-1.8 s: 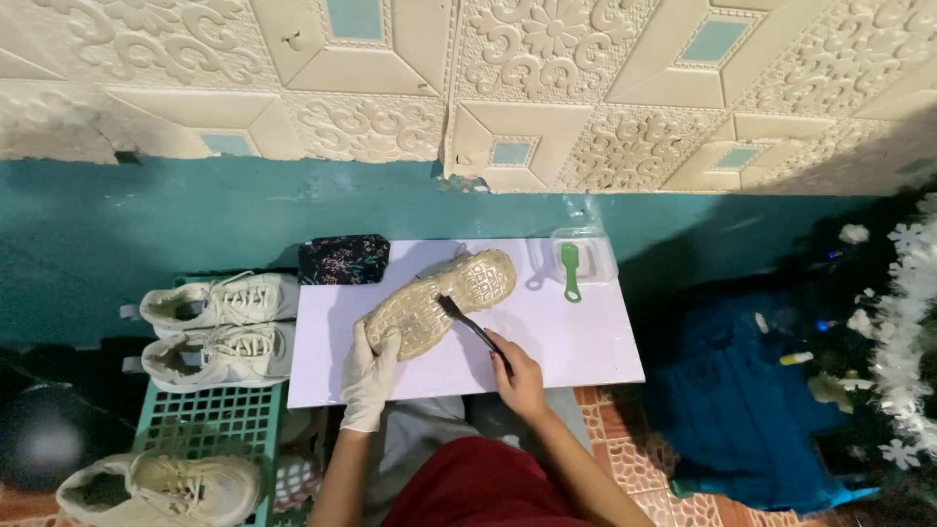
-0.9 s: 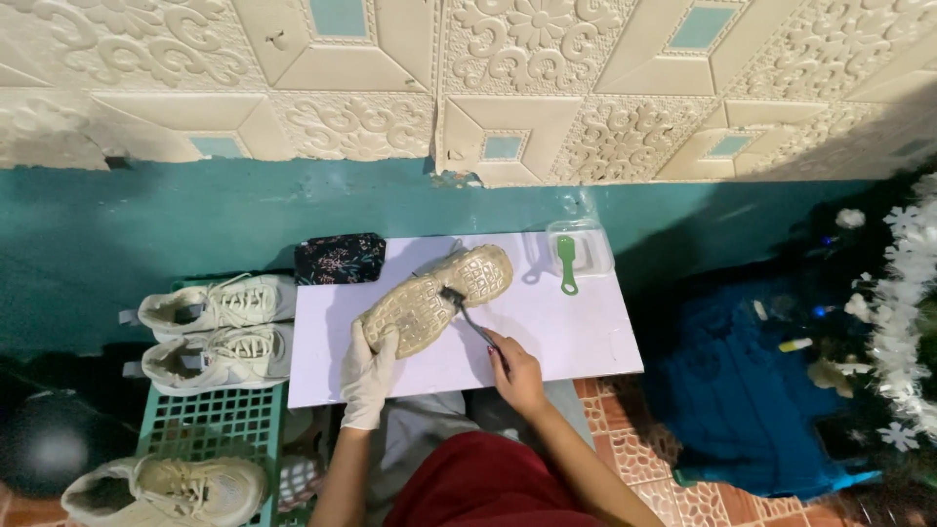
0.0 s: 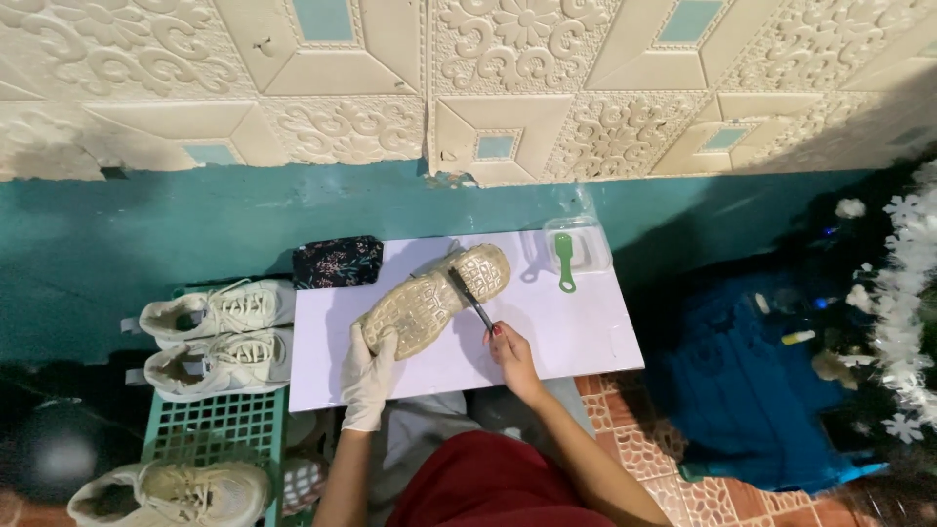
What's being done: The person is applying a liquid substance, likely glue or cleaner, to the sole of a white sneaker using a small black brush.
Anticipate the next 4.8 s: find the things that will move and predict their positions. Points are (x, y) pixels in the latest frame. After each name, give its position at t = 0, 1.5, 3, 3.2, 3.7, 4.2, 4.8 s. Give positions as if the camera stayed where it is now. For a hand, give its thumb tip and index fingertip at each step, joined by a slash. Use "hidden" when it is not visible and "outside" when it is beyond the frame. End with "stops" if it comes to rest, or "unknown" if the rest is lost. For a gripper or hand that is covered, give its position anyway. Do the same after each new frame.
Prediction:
small black toothbrush: (477, 307) (483, 303) (471, 307) (472, 311) (472, 309) (476, 319) (476, 333)
right hand: (499, 327)/(484, 344) (500, 332)/(495, 318) (497, 334)/(481, 313) (498, 333)/(480, 310) (498, 330)/(481, 307) (500, 341)/(484, 319) (500, 350)/(483, 331)

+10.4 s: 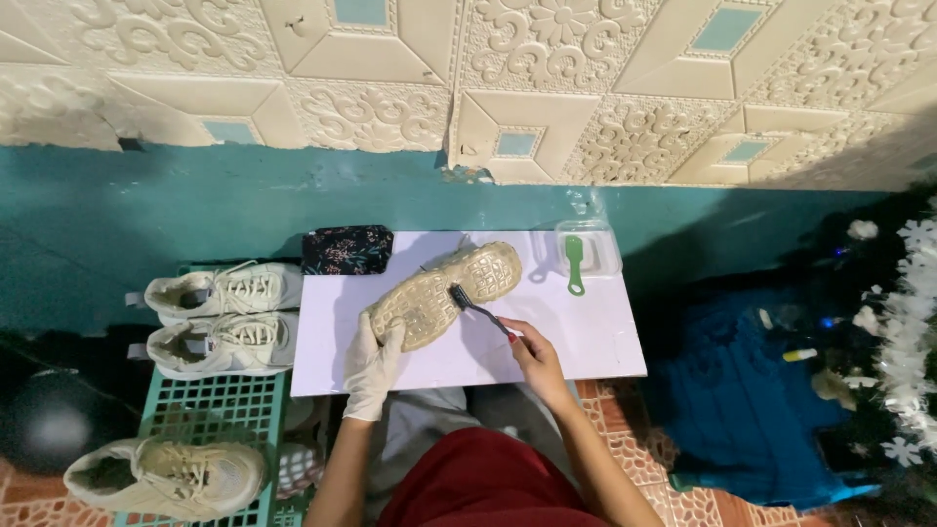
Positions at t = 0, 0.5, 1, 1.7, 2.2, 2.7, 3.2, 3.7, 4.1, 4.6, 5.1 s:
small black toothbrush: (489, 315) (495, 307) (504, 301) (495, 305) (492, 308) (499, 298) (496, 309) (517, 295) (612, 265) (599, 263) (553, 268)
right hand: (514, 339)/(499, 320) (518, 337)/(504, 313) (524, 333)/(510, 308) (517, 336)/(502, 312) (514, 331)/(499, 306) (521, 330)/(506, 305) (518, 332)/(501, 306) (539, 320)/(526, 293) (619, 289)/(614, 272) (609, 283)/(601, 266) (565, 306)/(557, 277)

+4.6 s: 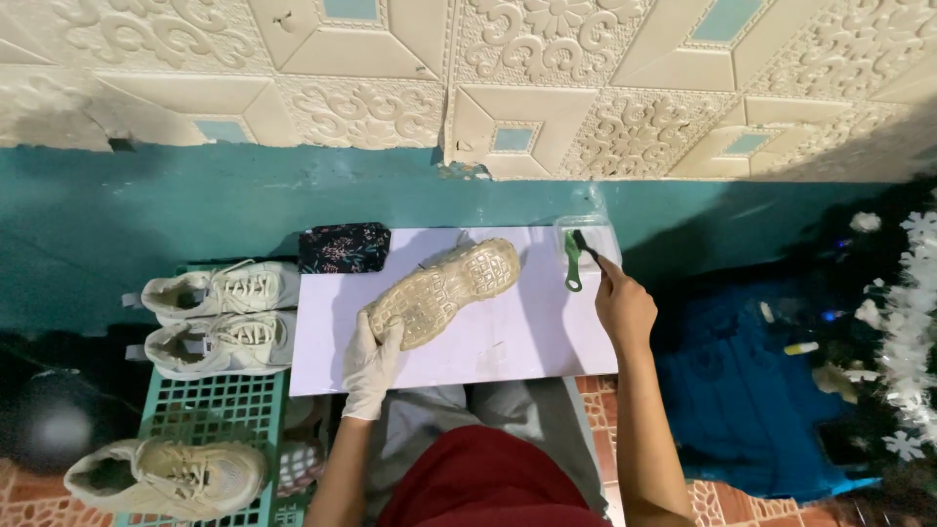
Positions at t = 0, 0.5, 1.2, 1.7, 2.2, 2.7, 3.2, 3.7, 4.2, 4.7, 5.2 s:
small black toothbrush: (597, 259) (551, 265) (511, 287) (531, 281) (527, 298) (534, 291) (526, 299) (518, 301) (500, 315) (483, 326) (607, 267)
right hand: (608, 279)/(599, 262) (563, 303)/(555, 275) (531, 304)/(518, 282) (548, 310)/(539, 284) (547, 317)/(534, 295) (551, 309)/(541, 288) (546, 320)/(535, 300) (538, 322)/(527, 301) (519, 331)/(506, 313) (505, 342)/(491, 326) (602, 306)/(610, 274)

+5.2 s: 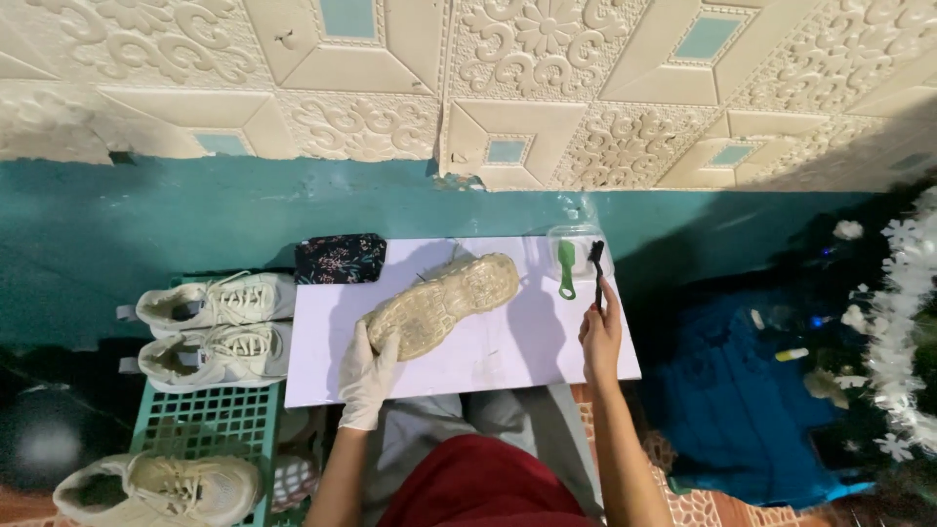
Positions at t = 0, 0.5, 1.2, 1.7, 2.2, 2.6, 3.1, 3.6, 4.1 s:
cream-white sneaker: (439, 303) (426, 301) (415, 286) (419, 283) (428, 303) (435, 311) (440, 318) (437, 311) (437, 311)
small black toothbrush: (599, 275) (598, 277) (607, 265) (601, 275) (593, 281) (518, 293) (514, 314) (494, 325) (461, 349)
left hand: (399, 331)/(372, 320) (367, 319)/(359, 299) (406, 334)/(360, 293) (399, 332)/(357, 296) (384, 318)/(375, 301) (394, 321)/(390, 304) (401, 330)/(389, 309) (388, 326)/(382, 306) (390, 331)/(381, 313)
right hand: (594, 313)/(602, 282) (600, 293)/(597, 277) (621, 280)/(612, 263) (615, 286)/(607, 270) (604, 291)/(592, 282) (536, 322)/(530, 314) (540, 334)/(523, 326) (520, 336)/(514, 334) (486, 355)/(485, 370)

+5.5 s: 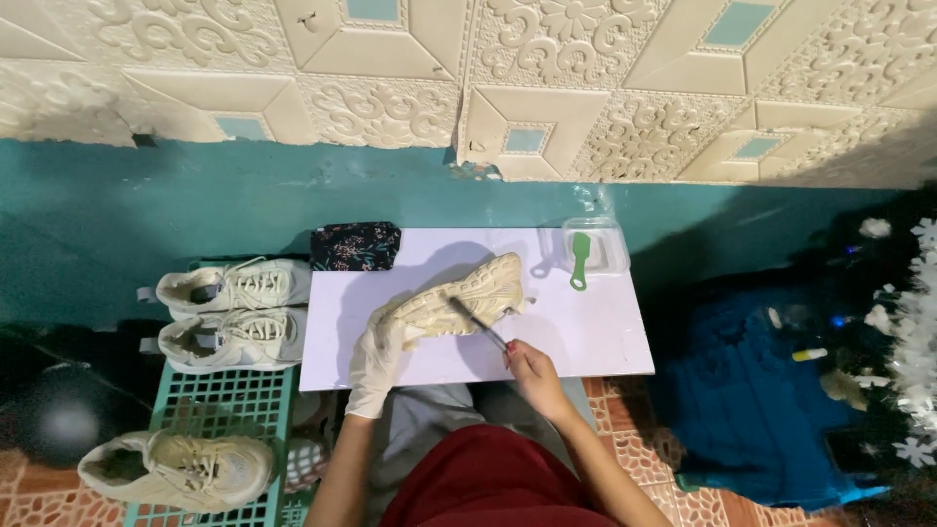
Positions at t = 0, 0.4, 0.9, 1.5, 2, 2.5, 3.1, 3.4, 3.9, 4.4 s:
small black toothbrush: (488, 331) (482, 336) (493, 335) (509, 332) (502, 337) (511, 335) (507, 351) (515, 342) (512, 351) (507, 355)
right hand: (512, 344)/(506, 365) (509, 354)/(509, 376) (515, 352)/(513, 380) (532, 346)/(531, 375) (529, 350)/(532, 380) (534, 354)/(531, 374) (535, 369)/(535, 391) (541, 363)/(539, 384) (541, 370)/(544, 394) (535, 374)/(537, 395)

